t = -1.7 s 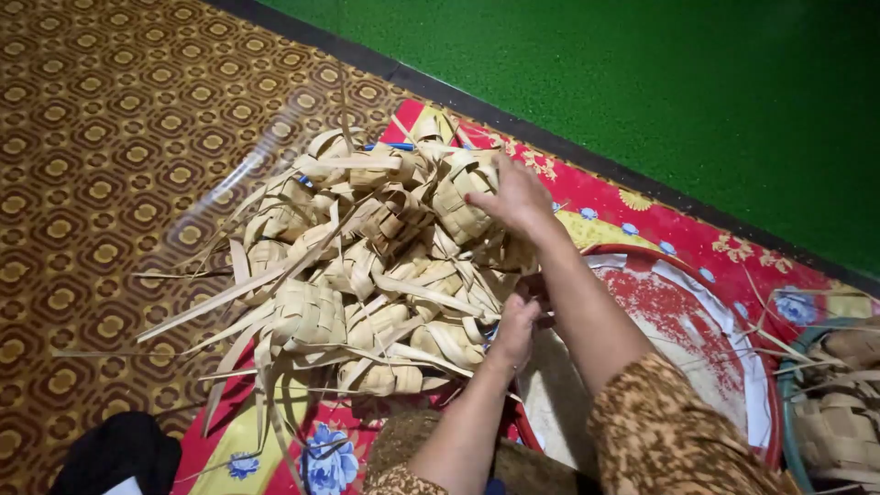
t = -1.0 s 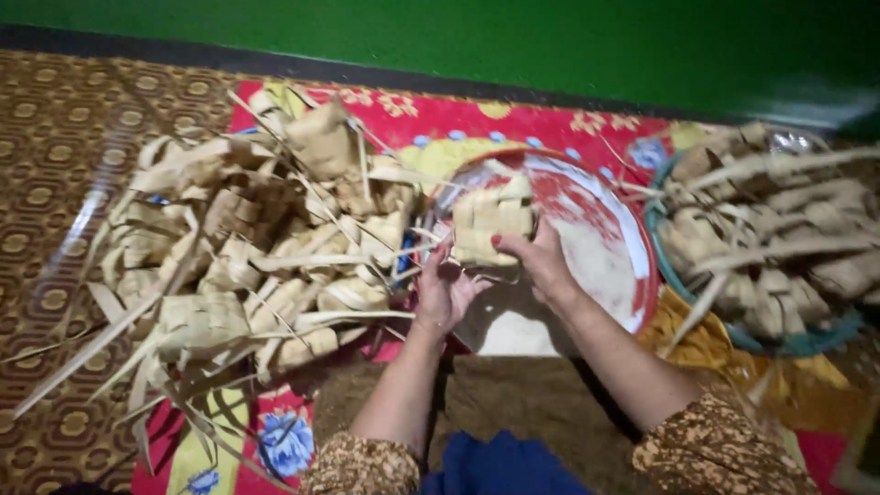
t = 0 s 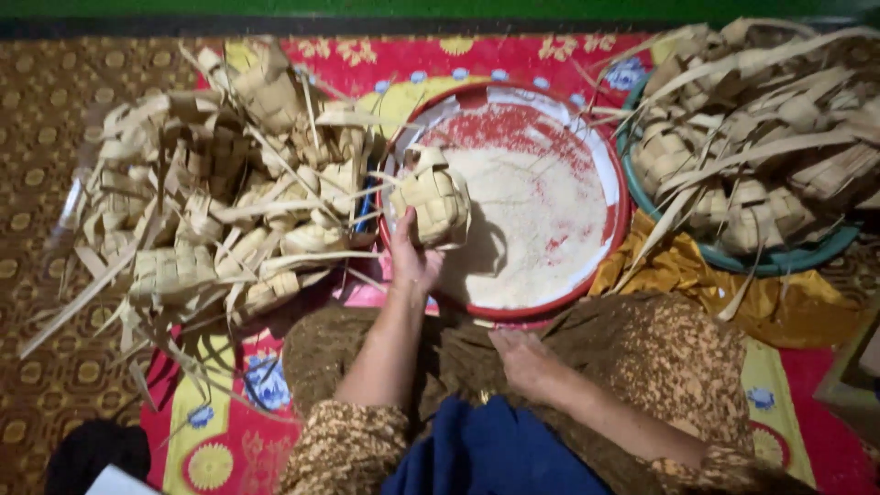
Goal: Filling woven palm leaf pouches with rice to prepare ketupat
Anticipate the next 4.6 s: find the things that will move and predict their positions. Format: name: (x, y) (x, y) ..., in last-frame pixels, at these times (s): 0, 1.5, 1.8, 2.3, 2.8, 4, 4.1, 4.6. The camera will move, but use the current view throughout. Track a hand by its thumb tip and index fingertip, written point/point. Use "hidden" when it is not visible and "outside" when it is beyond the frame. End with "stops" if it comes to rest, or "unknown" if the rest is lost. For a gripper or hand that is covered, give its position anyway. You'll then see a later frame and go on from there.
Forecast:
woven palm leaf pouch: (432, 206) (473, 201) (477, 209) (494, 210) (502, 207) (495, 202) (498, 205) (494, 211)
left hand: (405, 204)/(410, 203) (437, 184)/(464, 183) (437, 179)/(460, 180) (464, 175)/(478, 189) (525, 228)/(508, 181) (508, 236)/(496, 174) (506, 243)/(500, 179) (499, 246)/(515, 191)
right hand: (508, 355)/(490, 341) (505, 324)/(499, 321) (513, 271)/(507, 267) (516, 209)/(515, 183) (521, 204)/(521, 180) (523, 208)/(529, 180) (525, 205)/(531, 182) (516, 201)/(517, 186)

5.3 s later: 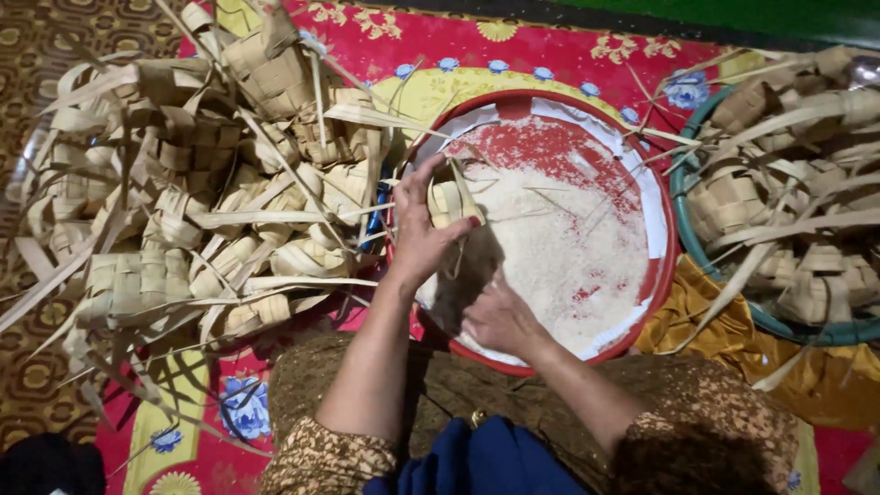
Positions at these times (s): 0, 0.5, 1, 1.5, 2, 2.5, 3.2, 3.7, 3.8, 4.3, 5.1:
woven palm leaf pouch: (452, 206) (447, 203) (490, 225) (513, 248) stops
left hand: (479, 223)/(441, 157) (483, 213)/(428, 149) (518, 246)/(487, 182) (541, 270)/(520, 211) (536, 280)/(516, 219) (537, 279)/(517, 220) (533, 283)/(516, 219) (534, 284)/(515, 219) (535, 283)/(516, 220) (535, 283)/(516, 220) (535, 278)/(513, 213)
right hand: (454, 319)/(471, 318) (429, 255)/(454, 233) (538, 253)/(523, 241) (608, 252)/(595, 263) (632, 153)/(604, 166) (665, 233)/(641, 217) (635, 165)/(607, 167) (631, 161)/(586, 168) (640, 181)/(596, 175) (591, 236)/(568, 226) (554, 251)/(570, 229)

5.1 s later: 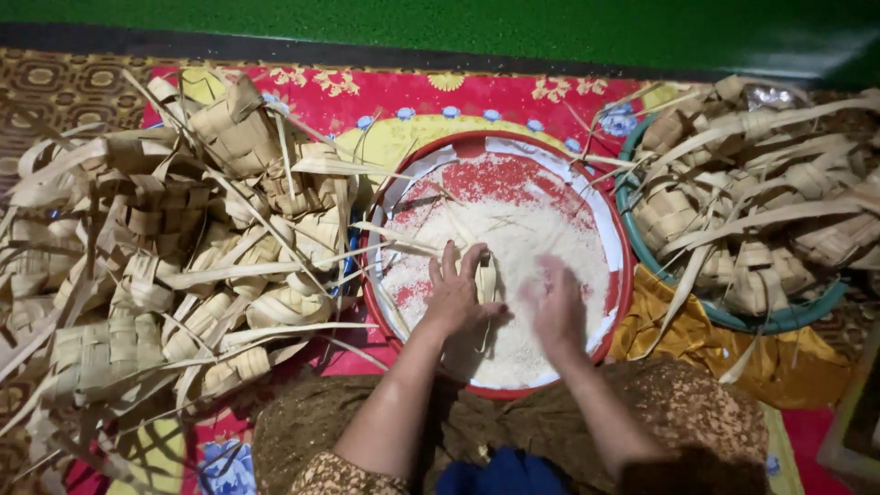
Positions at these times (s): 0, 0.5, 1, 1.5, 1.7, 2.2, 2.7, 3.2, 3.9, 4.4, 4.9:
right hand: (523, 282)/(537, 260) (511, 303)/(535, 263) (562, 292)/(547, 280) (584, 204)/(562, 202) (592, 196)/(568, 202) (551, 260)/(540, 244) (573, 221)/(554, 216) (585, 203)/(549, 206) (555, 257)/(544, 256) (585, 193)/(561, 196) (538, 266)/(533, 250)

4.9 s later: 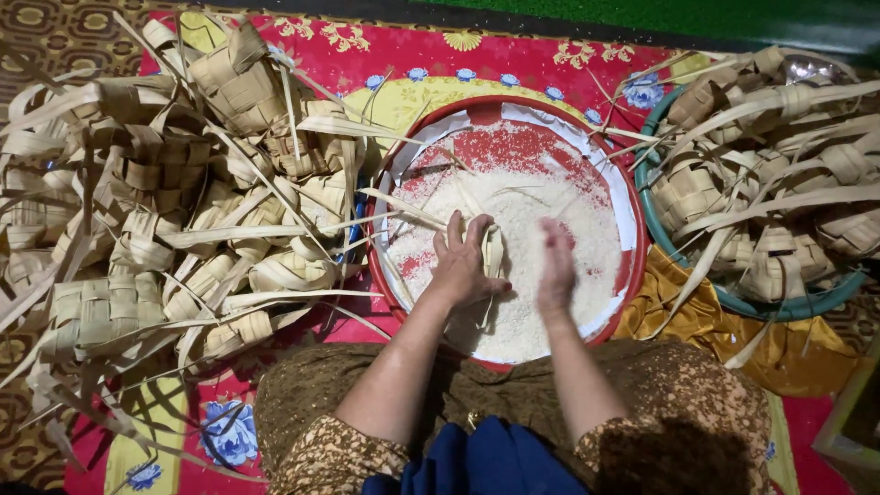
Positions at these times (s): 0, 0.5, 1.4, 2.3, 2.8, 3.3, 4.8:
woven palm leaf pouch: (485, 252) (482, 254) (498, 239) (481, 226) (477, 230) (481, 239) (479, 241)
left hand: (511, 286)/(490, 224) (502, 288)/(486, 223) (512, 279)/(501, 198) (508, 260)/(477, 191) (504, 260)/(466, 193) (509, 267)/(492, 207) (501, 278)/(486, 212)
right hand: (548, 234)/(541, 217) (570, 200)/(548, 188) (515, 222)/(505, 209) (493, 195)/(497, 170) (509, 259)/(502, 250) (518, 250)/(524, 236) (557, 237)/(540, 225)

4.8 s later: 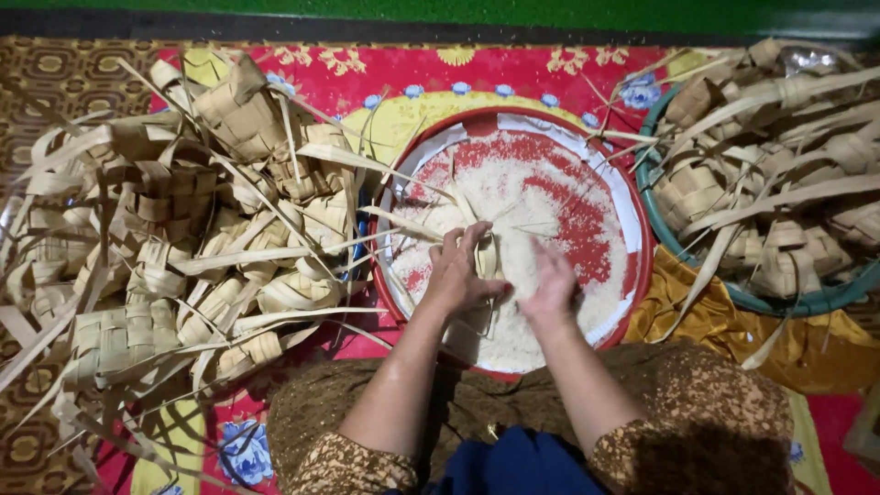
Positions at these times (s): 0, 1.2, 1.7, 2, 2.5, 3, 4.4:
woven palm leaf pouch: (481, 257) (483, 261) (486, 269) (485, 265) (484, 262) (502, 258) (507, 248)
left hand: (505, 293)/(487, 228) (510, 292)/(491, 228) (507, 295)/(491, 230) (508, 293)/(487, 227) (488, 286)/(486, 230) (497, 280)/(460, 194) (529, 287)/(508, 206)
right hand: (560, 249)/(543, 238) (527, 258)/(518, 245) (569, 179)/(545, 179) (556, 171)/(532, 168) (474, 273)/(483, 251) (516, 253)/(521, 229) (527, 249)/(501, 224)

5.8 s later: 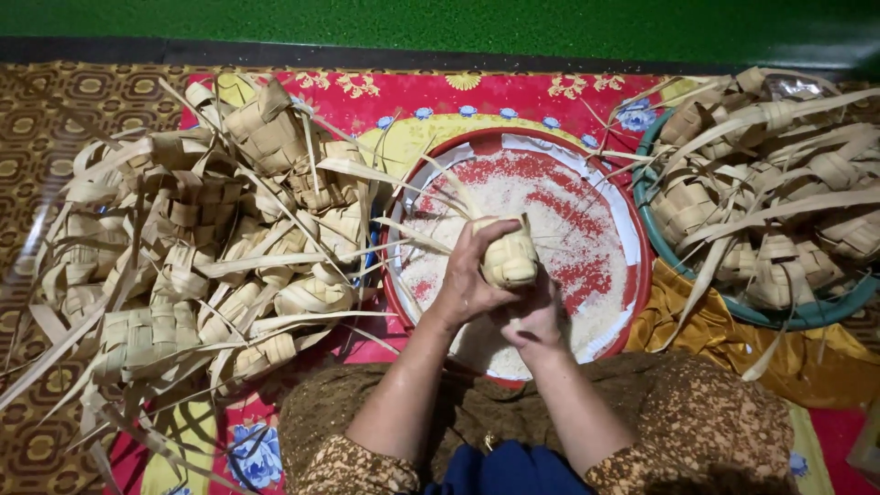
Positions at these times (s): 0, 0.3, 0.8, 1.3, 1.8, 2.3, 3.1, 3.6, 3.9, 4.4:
woven palm leaf pouch: (507, 256) (503, 258) (513, 266) (506, 264) (506, 263) (505, 264) (496, 279) (499, 292) (494, 293) (519, 276)
left hand: (531, 294)/(517, 223) (534, 295)/(511, 221) (535, 309)/(530, 233) (531, 305)/(518, 238) (531, 301)/(513, 234) (522, 310)/(511, 224) (510, 314)/(502, 250) (492, 277)/(489, 249) (481, 265)/(492, 261) (517, 300)/(500, 242)
right hand: (529, 248)/(516, 255) (529, 242)/(504, 251) (536, 236)/(512, 240) (524, 242)/(501, 241) (517, 247)/(499, 242) (521, 249)/(505, 240) (507, 280)/(499, 273) (473, 260)/(482, 256) (506, 275)/(507, 237) (534, 271)/(532, 276)

